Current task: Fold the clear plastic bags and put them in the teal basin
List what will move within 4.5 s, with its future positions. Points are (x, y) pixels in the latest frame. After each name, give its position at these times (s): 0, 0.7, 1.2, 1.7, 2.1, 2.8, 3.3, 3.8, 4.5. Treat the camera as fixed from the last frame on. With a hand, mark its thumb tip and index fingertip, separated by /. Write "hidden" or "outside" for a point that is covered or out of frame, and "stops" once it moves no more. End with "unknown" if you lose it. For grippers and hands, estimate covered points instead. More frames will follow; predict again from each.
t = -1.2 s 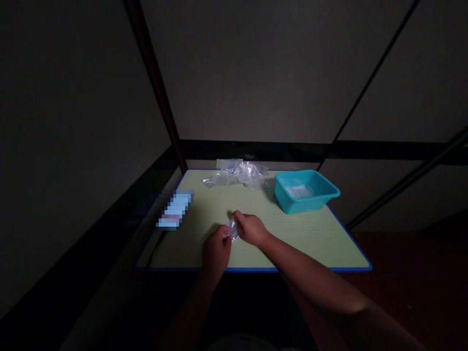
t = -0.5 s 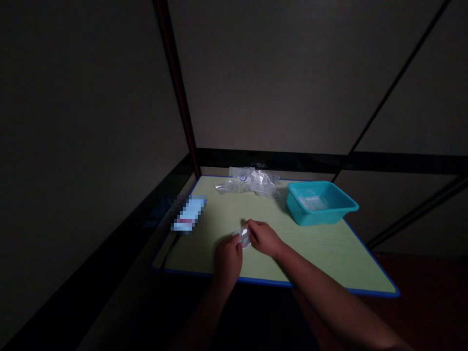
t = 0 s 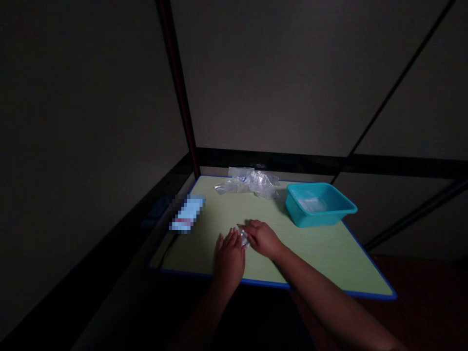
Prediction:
left hand: (241, 246)/(243, 234) (240, 255)/(238, 237) (235, 244)/(234, 219) (240, 256)/(241, 236) (238, 265)/(243, 256) (238, 263)/(241, 257) (242, 264)/(241, 240) (230, 247)/(229, 226) (228, 245)/(231, 227)
right hand: (245, 236)/(237, 226) (242, 245)/(238, 225) (270, 212)/(276, 192) (242, 253)/(234, 230) (240, 256)/(233, 227) (238, 254)/(231, 231) (239, 247)/(235, 226) (238, 251)/(233, 226) (237, 265)/(227, 237)

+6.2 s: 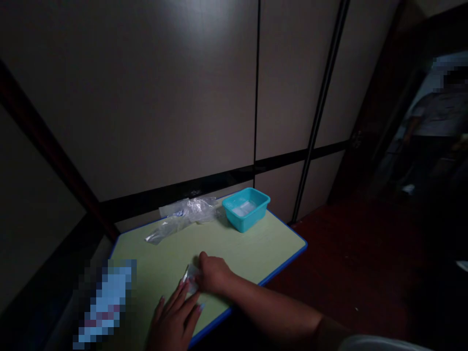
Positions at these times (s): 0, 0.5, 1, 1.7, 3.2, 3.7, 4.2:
small folded clear plastic bag: (191, 279) (192, 283) (203, 269) (221, 235) (247, 204) stops
left hand: (195, 309)/(202, 296) (182, 283)/(175, 271) (202, 262)/(201, 261) (216, 235)/(215, 232) (210, 236)/(217, 237) (210, 237)/(217, 239) (210, 238)/(219, 242)
right hand: (193, 282)/(199, 263) (199, 282)/(192, 268) (208, 264)/(204, 249) (227, 226)/(230, 227) (247, 199)/(240, 195) (249, 198)/(245, 199) (242, 201)/(241, 198)

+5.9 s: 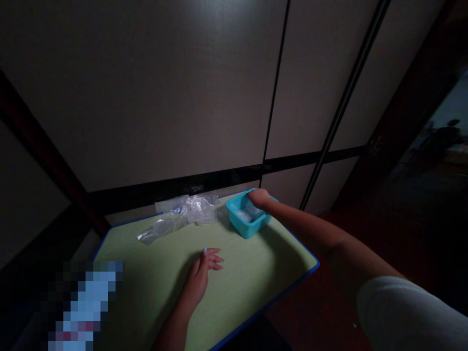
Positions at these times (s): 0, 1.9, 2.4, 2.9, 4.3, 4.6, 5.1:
thin clear plastic bag: (162, 227) (162, 227) (162, 227) (162, 227) (172, 223) (192, 237) (205, 253)
left hand: (206, 249)/(218, 252) (208, 249)/(220, 254) (208, 250)/(221, 255) (208, 249)/(220, 254) (167, 254)/(165, 243) (189, 248)/(185, 238) (196, 249)/(196, 259)

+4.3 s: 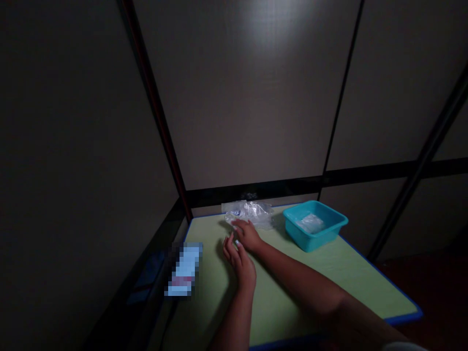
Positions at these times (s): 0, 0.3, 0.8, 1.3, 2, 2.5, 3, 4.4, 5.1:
thin clear plastic bag: (235, 220) (255, 234) (269, 252) (261, 261) (266, 270) (251, 251) (254, 267) (251, 272) (248, 270)
left hand: (237, 243)/(234, 234) (253, 242)/(248, 234) (259, 245)/(258, 255) (224, 245)/(238, 247) (255, 256)/(252, 268) (226, 252)/(231, 252) unknown
right hand: (235, 228)/(229, 224) (262, 231)/(260, 223) (265, 237)/(272, 243) (261, 257)/(265, 260) (259, 276)/(264, 268) (260, 249)/(267, 260) (266, 260)/(266, 262) (257, 268)/(259, 247) (252, 283)/(247, 258)

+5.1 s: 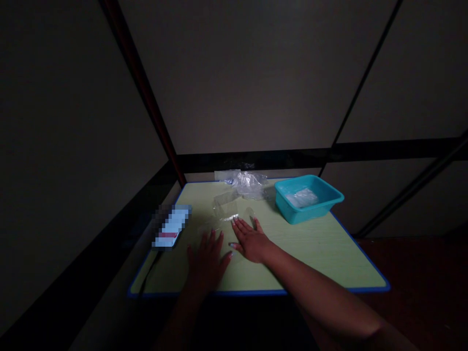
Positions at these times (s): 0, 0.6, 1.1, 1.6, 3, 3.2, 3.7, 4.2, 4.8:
thin clear plastic bag: (227, 234) (236, 238) (240, 240) (240, 243) (240, 240) (234, 241) (241, 247) (245, 249) (237, 251)
left hand: (226, 253)/(222, 235) (232, 250)/(234, 233) (242, 262)/(242, 239) (224, 245)/(223, 234) (239, 248)/(237, 226) (236, 250)/(232, 229) (237, 242)/(232, 223) (251, 224)/(254, 212) (237, 229)/(238, 215)
right hand: (231, 245)/(230, 224) (245, 261)/(237, 227) (262, 265)/(240, 232) (261, 266)/(242, 231) (244, 258)/(242, 221) (232, 259)/(236, 230) (240, 277)/(236, 247) (252, 290)/(247, 256) (251, 295)/(246, 257)

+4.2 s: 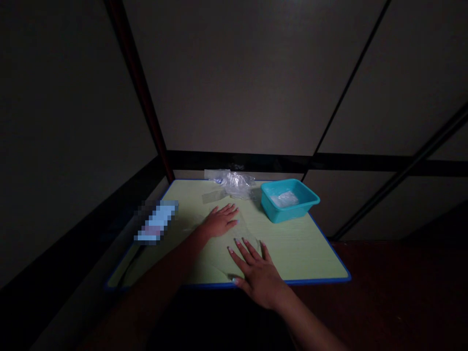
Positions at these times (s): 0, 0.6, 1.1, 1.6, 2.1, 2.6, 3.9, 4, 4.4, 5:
thin clear plastic bag: (229, 245) (221, 247) (225, 240) (227, 239) (225, 236) (224, 237) (232, 236) stops
left hand: (236, 222)/(240, 211) (223, 226)/(225, 213) (196, 254)/(200, 237) (196, 277)/(204, 255) (187, 284)/(197, 273) (197, 256)/(206, 250) (215, 271)/(224, 246) (221, 260)/(227, 237) (232, 243)/(235, 224) (234, 213)/(237, 211)
right hand: (233, 282)/(230, 251) (232, 287)/(230, 252) (244, 298)/(236, 263) (256, 290)/(245, 256) (219, 300)/(214, 267) (224, 300)/(217, 268) (252, 282)/(245, 253) (253, 254)/(249, 239) (243, 223)/(250, 218) (243, 227)/(245, 222)

